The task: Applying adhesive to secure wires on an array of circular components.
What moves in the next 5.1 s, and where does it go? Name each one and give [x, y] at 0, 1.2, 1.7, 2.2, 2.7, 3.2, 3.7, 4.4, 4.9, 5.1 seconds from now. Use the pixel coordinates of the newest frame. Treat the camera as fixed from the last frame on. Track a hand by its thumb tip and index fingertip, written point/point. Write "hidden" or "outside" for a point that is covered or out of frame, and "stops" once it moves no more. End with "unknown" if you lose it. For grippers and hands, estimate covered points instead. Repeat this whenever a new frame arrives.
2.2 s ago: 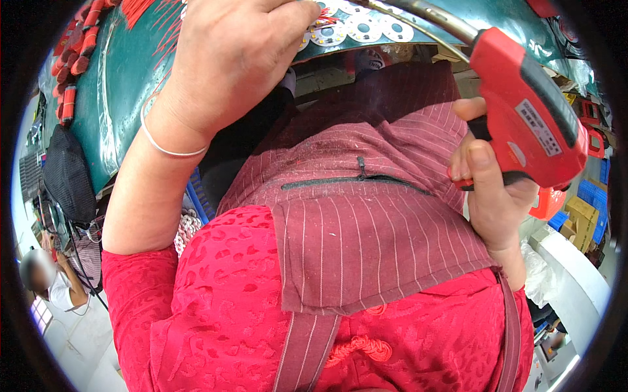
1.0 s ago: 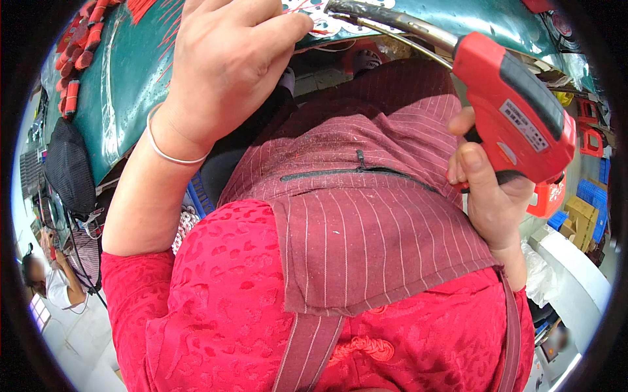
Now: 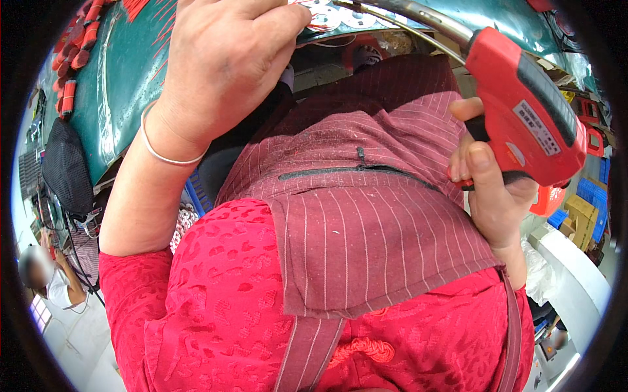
red soldering gun: [517, 108] [509, 116] [516, 116] [522, 117] [535, 36] hidden hidden hidden outside outside
small bunch of red wires: [314, 26] [329, 30] [329, 32] [325, 28] outside [155, 4] hidden hidden hidden hidden
left hand: [293, 22]/[300, 18] [312, 23]/[316, 22] [310, 28]/[314, 28] [303, 26]/[313, 20] [152, 4]/outside [145, 9]/[140, 7] [134, 13]/[139, 10] [140, 9]/[144, 6] stops
right hand: [475, 143]/[475, 105] [475, 146]/[473, 114] [478, 149]/[476, 119] [487, 148]/[485, 107] [525, 56]/[506, 25] outside outside outside outside outside

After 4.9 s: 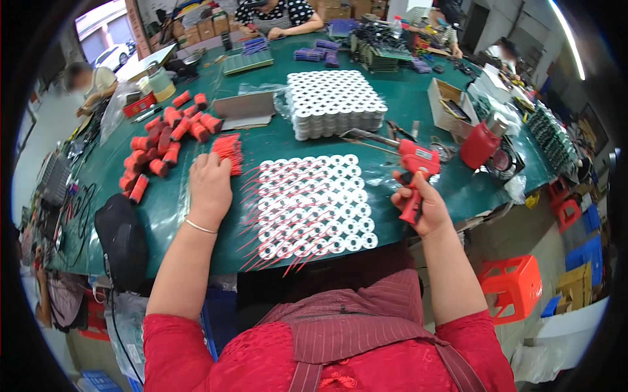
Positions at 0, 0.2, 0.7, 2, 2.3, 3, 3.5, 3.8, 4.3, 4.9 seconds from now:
red soldering gun: [417, 160] [415, 160] [415, 159] [427, 162] [411, 174] [400, 241] [407, 245] [420, 254] [420, 260] [424, 258]
small bunch of red wires: hidden hidden hidden [270, 159] [346, 232] [377, 284] [376, 293] [371, 284] [371, 285] [373, 280]
left hand: [224, 172]/[225, 171] [222, 173]/[223, 172] [222, 171]/[225, 168] [263, 169]/[269, 166] [336, 240]/[343, 235] [370, 288]/[376, 282] [368, 297]/[373, 292] [365, 290]/[369, 286] [368, 289]/[372, 286] [370, 283]/[372, 280]
right hand: [421, 173]/[406, 164] [419, 173]/[404, 164] [418, 172]/[404, 163] [430, 176]/[413, 164] [392, 200]/[390, 195] [375, 268]/[383, 247] [387, 264]/[386, 252] [396, 278]/[393, 274] [380, 285]/[386, 272] [381, 281]/[394, 248]

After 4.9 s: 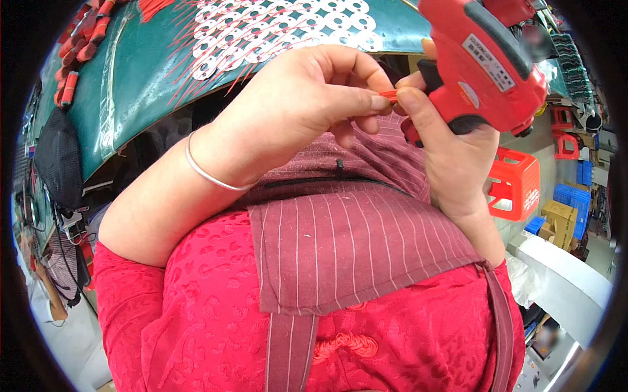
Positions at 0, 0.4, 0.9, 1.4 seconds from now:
red soldering gun: [479, 71] [493, 55] [474, 14] outside
small bunch of red wires: [389, 96] [403, 76] [399, 33] outside
left hand: [383, 99]/[386, 97] [399, 81]/[399, 80] [383, 35]/[380, 35] outside
right hand: [403, 98]/[424, 47] [418, 80]/[442, 29] [410, 45]/outside [440, 0]/outside

